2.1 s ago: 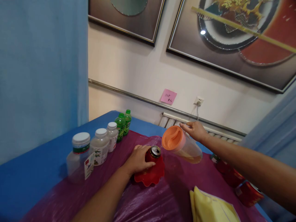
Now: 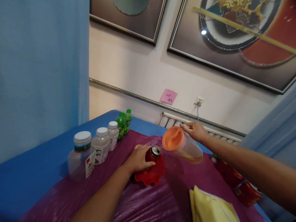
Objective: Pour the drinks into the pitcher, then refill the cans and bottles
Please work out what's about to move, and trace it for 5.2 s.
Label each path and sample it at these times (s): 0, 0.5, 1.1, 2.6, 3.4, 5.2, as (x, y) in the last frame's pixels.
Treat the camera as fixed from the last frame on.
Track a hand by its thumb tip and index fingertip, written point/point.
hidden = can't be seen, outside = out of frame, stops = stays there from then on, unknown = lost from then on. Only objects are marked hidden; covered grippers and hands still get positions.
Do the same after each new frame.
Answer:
clear pitcher with orange lid: (183, 146) (183, 146) (182, 147) (186, 152) (189, 151) (189, 151)
red soda can: (154, 157) (154, 157) (154, 157) (164, 151) (176, 150) (293, 213)
left hand: (154, 165)/(154, 149) (154, 165)/(154, 150) (154, 166)/(154, 150) (154, 163)/(155, 147) (156, 161)/(154, 143) (154, 151)/(156, 144)
right hand: (180, 125)/(191, 131) (180, 125)/(192, 132) (179, 126)/(191, 133) (207, 144)/(203, 150) (152, 160)/(159, 145) (204, 215)/(200, 199)

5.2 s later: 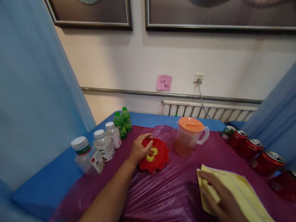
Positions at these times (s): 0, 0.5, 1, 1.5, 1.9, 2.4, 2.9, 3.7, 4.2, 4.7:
clear bottle with green, red and white label: (89, 159) (89, 159) (89, 159) (105, 153) (118, 147) (157, 149) (159, 149) (152, 139) (149, 140) (151, 142)
white bottle cap: (79, 142) (79, 142) (79, 142) (101, 139) (117, 136) (178, 156) (178, 156) (176, 160) (177, 176) (177, 176)
left hand: (151, 142)/(152, 135) (147, 130)/(146, 126) (135, 144)/(129, 134) unknown
right hand: (205, 192)/(201, 178) outside/(144, 194) outside/(144, 197) (172, 186)/(165, 185) (174, 170)/(171, 170) (179, 159)/(178, 153) (179, 159)/(179, 152) (178, 164)/(178, 157) (197, 154)/(199, 147) (202, 123)/(204, 133)

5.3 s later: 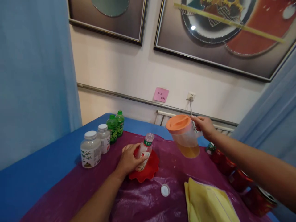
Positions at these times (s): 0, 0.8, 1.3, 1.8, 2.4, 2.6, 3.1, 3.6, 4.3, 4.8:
clear pitcher with orange lid: (183, 135) (176, 131) stops
right hand: (190, 116)/(198, 125) (174, 112)/(188, 116) stops

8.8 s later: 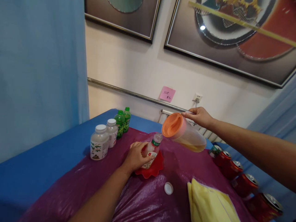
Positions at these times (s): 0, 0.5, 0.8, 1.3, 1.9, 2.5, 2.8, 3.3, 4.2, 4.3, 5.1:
clear pitcher with orange lid: (184, 133) (184, 133) (184, 133) (184, 133) (184, 132) (184, 132) (184, 133) (180, 136) (187, 153) stops
right hand: (180, 114)/(195, 117) (181, 113)/(195, 117) (181, 114)/(194, 118) (181, 114)/(194, 118) (181, 114)/(194, 119) (181, 114)/(194, 119) (181, 114)/(195, 118) (187, 117)/(196, 125) (206, 145)/(204, 154) (208, 148)/(205, 153) (170, 186)/(164, 175)

